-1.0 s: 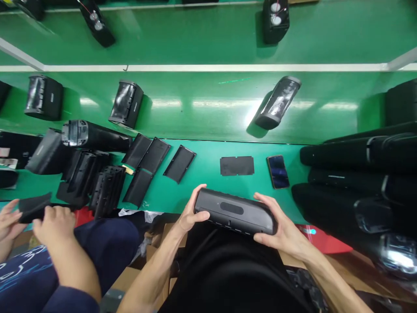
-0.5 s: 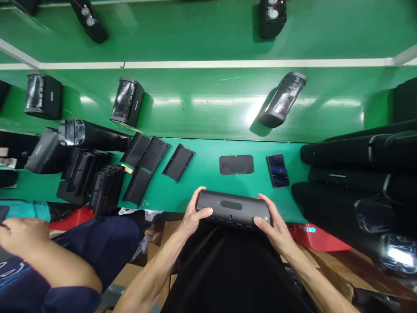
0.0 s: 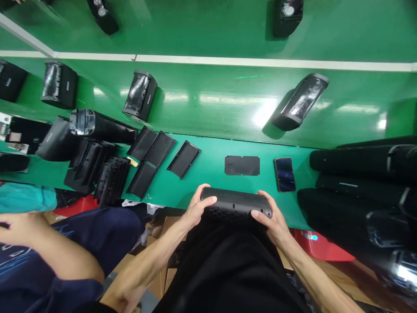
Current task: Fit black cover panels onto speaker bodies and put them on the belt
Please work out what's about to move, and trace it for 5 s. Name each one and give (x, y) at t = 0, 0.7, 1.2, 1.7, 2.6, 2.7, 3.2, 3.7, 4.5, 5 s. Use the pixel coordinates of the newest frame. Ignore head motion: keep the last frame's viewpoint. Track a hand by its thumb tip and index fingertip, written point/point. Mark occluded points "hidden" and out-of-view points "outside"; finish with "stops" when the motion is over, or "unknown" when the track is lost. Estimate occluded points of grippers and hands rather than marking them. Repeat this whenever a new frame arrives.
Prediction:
black speaker with perforated cover: (236, 204) (233, 207) (233, 159) (250, 79) (266, 88) stops
black speaker body: (300, 102) (300, 102) (300, 102) (300, 102) (309, 120) (298, 131) (256, 169) stops
black curved cover panel: (184, 159) (184, 159) (184, 159) (184, 159) (193, 171) (199, 173) (224, 184) (232, 192) (232, 203) (233, 203)
left hand: (215, 199)/(210, 189) (212, 187)/(212, 196) (189, 169)/(187, 167) (178, 156)/(172, 153) (185, 165)/(187, 166) (188, 167)/(191, 168) (210, 179)/(207, 184) (206, 183)/(208, 190) (208, 191)/(207, 195) (210, 194)/(208, 197)
right hand: (253, 211)/(258, 193) (253, 196)/(250, 196) (256, 168)/(256, 163) (254, 103)/(252, 114) (296, 128)/(320, 128) unknown

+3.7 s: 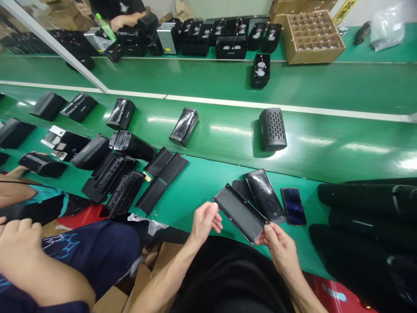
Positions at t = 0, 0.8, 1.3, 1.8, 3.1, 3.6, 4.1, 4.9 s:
black curved cover panel: (241, 214) (240, 227) (241, 226) (242, 228) (245, 227) (244, 226) (242, 224) (214, 217)
left hand: (216, 201)/(216, 210) (216, 211)/(215, 216) (218, 214)/(216, 218) (220, 220)/(216, 219) (222, 223)/(217, 221) (221, 222)/(216, 221) (218, 216)/(217, 218) (194, 209)/(214, 199)
right hand: (264, 225)/(263, 231) (265, 227)/(263, 229) (263, 224)/(264, 230) (264, 223)/(266, 231) (267, 224)/(270, 228) (265, 223)/(268, 227) (266, 221)/(264, 223) (263, 200)/(268, 193)

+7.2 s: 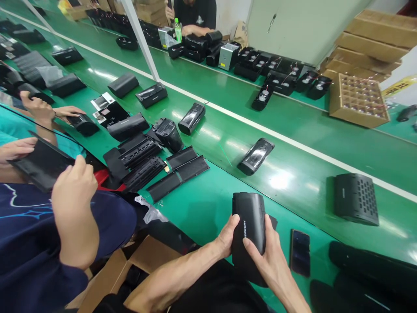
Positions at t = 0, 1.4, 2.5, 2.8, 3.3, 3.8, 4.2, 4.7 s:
black speaker body: (250, 235) (246, 262) (263, 253) (250, 257) (247, 264) (244, 262) (244, 258) (247, 255)
black curved cover panel: (235, 233) (247, 269) (252, 261) (248, 268) (247, 271) (246, 262) (244, 266) (246, 263)
left hand: (236, 215)/(250, 216) (162, 183)/(171, 188) (236, 223)/(236, 216) (232, 239)/(225, 222) (231, 235)/(223, 227) (227, 229)/(220, 230) (226, 230)/(220, 227) (230, 227)/(223, 225)
right hand: (248, 235)/(266, 215) (268, 265)/(266, 254) (263, 273)/(261, 229) (267, 266)/(264, 249) (265, 263)/(264, 261) (263, 255)/(260, 256) (262, 259)/(261, 251) (265, 264)/(265, 251)

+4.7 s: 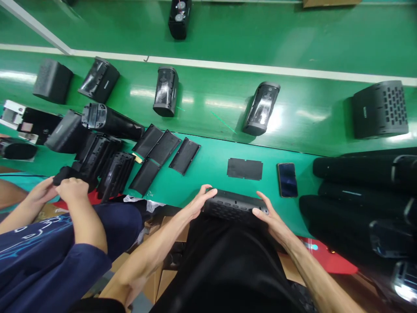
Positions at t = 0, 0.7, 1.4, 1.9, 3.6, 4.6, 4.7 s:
black speaker body: (235, 207) (236, 210) (238, 205) (255, 180) (364, 108) stops
black curved cover panel: (234, 215) (236, 210) (238, 204) (256, 178) (382, 103) stops
black speaker body: (262, 108) (262, 108) (262, 108) (262, 108) hidden (245, 172) (245, 172)
black curved cover panel: (184, 156) (184, 156) (184, 156) (184, 156) (187, 165) (237, 214) (236, 213)
left hand: (217, 190)/(213, 190) (216, 185)/(215, 195) (218, 185)/(217, 192) (221, 172)/(220, 161) (168, 176)/(169, 175) (210, 197)/(211, 197) (211, 201)/(211, 197)
right hand: (253, 207)/(256, 194) (251, 202)/(253, 205) (257, 202)/(253, 203) (268, 199)/(264, 187) unknown

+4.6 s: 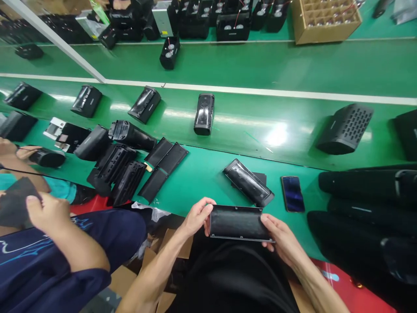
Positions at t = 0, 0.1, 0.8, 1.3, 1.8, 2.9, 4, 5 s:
black speaker body: (248, 183) (248, 183) (248, 183) (248, 183) (248, 183) (248, 183) (239, 192) (235, 204)
black curved cover panel: (240, 223) (239, 222) (239, 224) (240, 222) (239, 220) (238, 219) (200, 205) (216, 206)
left hand: (213, 205)/(214, 206) (214, 209)/(215, 206) (215, 216)/(216, 204) (216, 215)/(216, 202) (216, 216)/(216, 201) (215, 215)/(216, 201) (180, 199)/(203, 190) (210, 200)/(227, 195)
right hand: (259, 214)/(258, 223) (259, 216)/(259, 224) (262, 219)/(262, 220) (261, 216)/(260, 219) (259, 214)/(260, 219) (257, 212)/(258, 219) (249, 196)/(253, 189) (235, 209)/(248, 180)

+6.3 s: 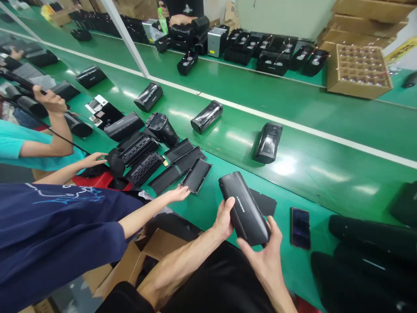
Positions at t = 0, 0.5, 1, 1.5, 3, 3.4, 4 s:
black speaker body: (244, 209) (253, 239) (252, 244) (250, 235) (253, 243) (250, 239) (248, 237)
black curved cover panel: (231, 213) (243, 253) (243, 261) (243, 248) (245, 256) (245, 252) (243, 247)
left hand: (233, 198)/(237, 199) (225, 223)/(230, 202) (223, 234)/(225, 207) (225, 224)/(223, 204) unknown
right hand: (245, 233)/(270, 214) (276, 273)/(277, 243) (273, 273)/(277, 247) (272, 252)/(276, 233) (274, 258)/(273, 242) (268, 246)/(267, 239) (268, 243)/(266, 236)

